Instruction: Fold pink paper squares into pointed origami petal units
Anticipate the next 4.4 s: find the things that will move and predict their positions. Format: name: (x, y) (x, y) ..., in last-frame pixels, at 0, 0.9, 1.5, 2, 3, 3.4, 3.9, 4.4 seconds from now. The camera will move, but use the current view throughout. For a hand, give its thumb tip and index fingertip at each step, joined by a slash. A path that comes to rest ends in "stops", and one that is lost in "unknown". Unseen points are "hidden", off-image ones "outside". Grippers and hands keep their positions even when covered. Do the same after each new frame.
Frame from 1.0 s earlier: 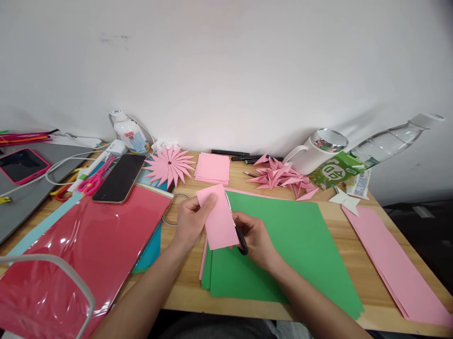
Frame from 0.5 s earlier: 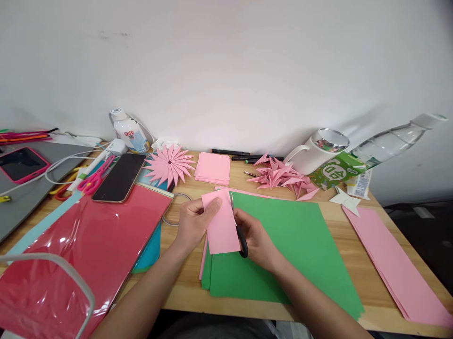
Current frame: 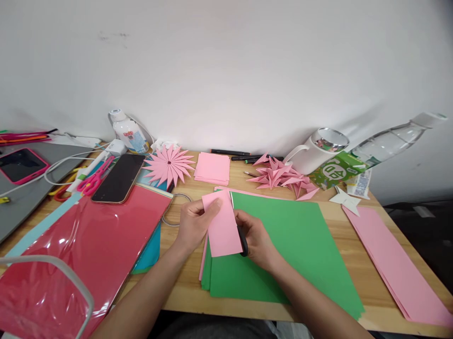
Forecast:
pink paper square: (223, 223) (224, 224) (224, 224) (224, 221) (228, 201) (233, 201) (230, 208) (232, 209)
black-handled scissors: (238, 226) (239, 226) (240, 226) (257, 197) (266, 193) stops
left hand: (221, 204)/(213, 221) (224, 204)/(217, 222) (225, 204)/(216, 222) (221, 202)/(217, 217) (226, 200)/(229, 200) (229, 202)/(235, 201) stops
right hand: (220, 244)/(236, 233) (220, 243)/(236, 232) (221, 238)/(237, 235) (253, 205)/(258, 190) (242, 206)/(246, 214) (249, 202)/(251, 211) (249, 201)/(248, 206) (260, 195)/(254, 206)

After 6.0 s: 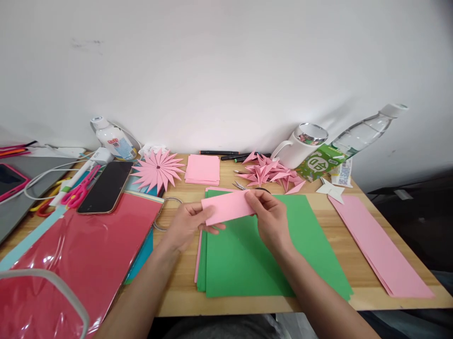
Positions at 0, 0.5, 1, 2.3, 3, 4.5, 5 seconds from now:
pink paper square: (228, 207) (219, 208) (212, 208) (172, 200) (211, 199) (193, 199) (193, 198)
black-handled scissors: (251, 188) (251, 188) (251, 188) (241, 198) (253, 195) (229, 227) (228, 224)
left hand: (220, 210)/(224, 212) (229, 207)/(232, 220) (206, 199)/(211, 186) (196, 193)/(192, 196) (230, 195)/(227, 205) (214, 191)/(214, 203) (213, 192)/(214, 204)
right hand: (247, 195)/(245, 199) (241, 201)/(239, 206) (236, 204)/(236, 209) (249, 205)/(246, 196) (234, 205)/(241, 195) (215, 247)/(216, 223) (212, 244)/(217, 225)

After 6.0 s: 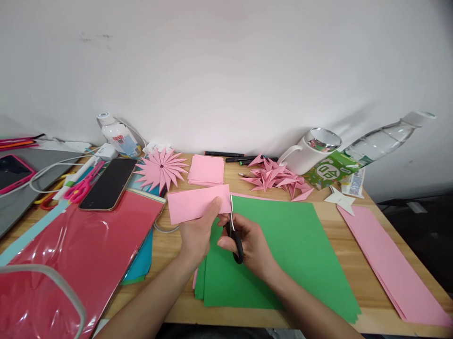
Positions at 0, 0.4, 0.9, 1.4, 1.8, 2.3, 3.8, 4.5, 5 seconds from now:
pink paper square: (199, 203) (201, 204) (203, 206) (205, 205) (205, 205) (206, 205) (209, 202) (215, 201) (219, 190)
black-handled scissors: (234, 230) (233, 228) (235, 228) (236, 226) (236, 226) (237, 226) (257, 207) (266, 203) (266, 203)
left hand: (220, 198)/(212, 202) (220, 198)/(212, 199) (222, 199)/(211, 195) (224, 201)/(210, 192) (224, 201)/(212, 194) (226, 202)/(214, 193) (233, 206)/(220, 202) (238, 212)/(232, 201) (230, 203)/(211, 183)
right hand: (217, 243)/(221, 229) (215, 244)/(221, 230) (219, 242)/(225, 226) (218, 238)/(226, 225) (217, 237)/(226, 225) (221, 236)/(228, 227) (260, 216)/(260, 195) (243, 205)/(240, 205) (233, 222)/(232, 211)

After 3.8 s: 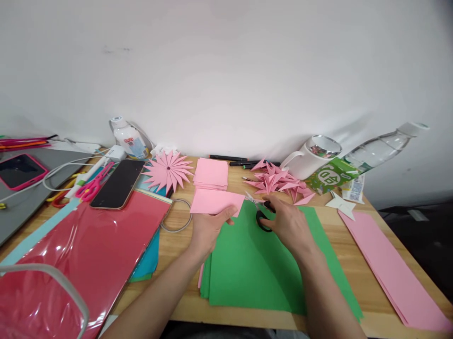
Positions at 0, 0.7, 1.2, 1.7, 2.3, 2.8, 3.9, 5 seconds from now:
pink paper square: (217, 202) (222, 202) (225, 191) (229, 195) (218, 193) (233, 206) (239, 217) (243, 225)
black-handled scissors: (260, 209) (270, 203) stops
left hand: (240, 206)/(227, 202) (244, 212)/(237, 202) (236, 203)/(217, 185) (233, 205)/(229, 192) (226, 199)/(216, 190) (231, 203)/(230, 199) (234, 231)/(243, 219) (251, 221)/(241, 217)
right hand: (264, 218)/(263, 198) (249, 205)/(246, 206) (240, 221)/(239, 211) (257, 199)/(249, 197) (259, 204)/(253, 197) (251, 204)/(248, 200) (246, 207)/(249, 192) (244, 212)/(248, 205)

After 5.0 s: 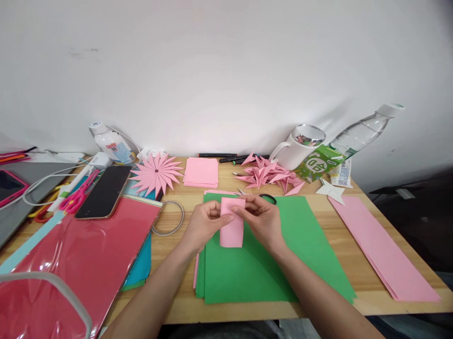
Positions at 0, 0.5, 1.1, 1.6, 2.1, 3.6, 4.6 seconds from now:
pink paper square: (232, 222) (232, 223) (223, 209) (224, 210) (224, 211) (228, 211) (228, 218)
left hand: (239, 218)/(231, 214) (239, 218)/(230, 214) (228, 207)/(222, 198) (228, 206)/(223, 199) (227, 205)/(222, 200) (231, 209)/(226, 209) (223, 200)/(219, 204)
right hand: (232, 210)/(237, 202) (233, 209)/(236, 201) (230, 212)/(234, 207) (230, 212)/(233, 210) (230, 212)/(233, 210) (233, 212)/(237, 208) (231, 213)/(235, 213)

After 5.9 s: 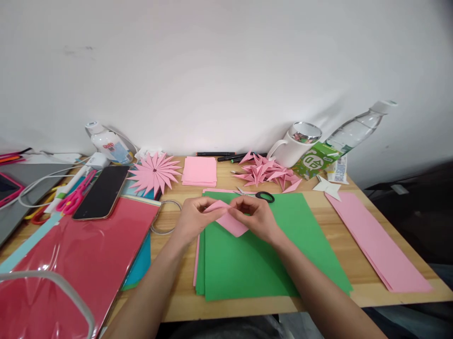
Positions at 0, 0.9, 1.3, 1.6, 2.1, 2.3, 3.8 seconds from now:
left hand: (230, 210)/(224, 211) (226, 215)/(223, 220) (230, 208)/(228, 213) (231, 208)/(230, 208) (232, 210)/(230, 208) (231, 209)/(229, 209) (233, 213)/(228, 217)
right hand: (229, 209)/(231, 211) (232, 212)/(234, 195) (232, 208)/(237, 192) (235, 205)/(240, 192) (235, 206)/(240, 191) (235, 206)/(239, 192) (233, 206)/(237, 198)

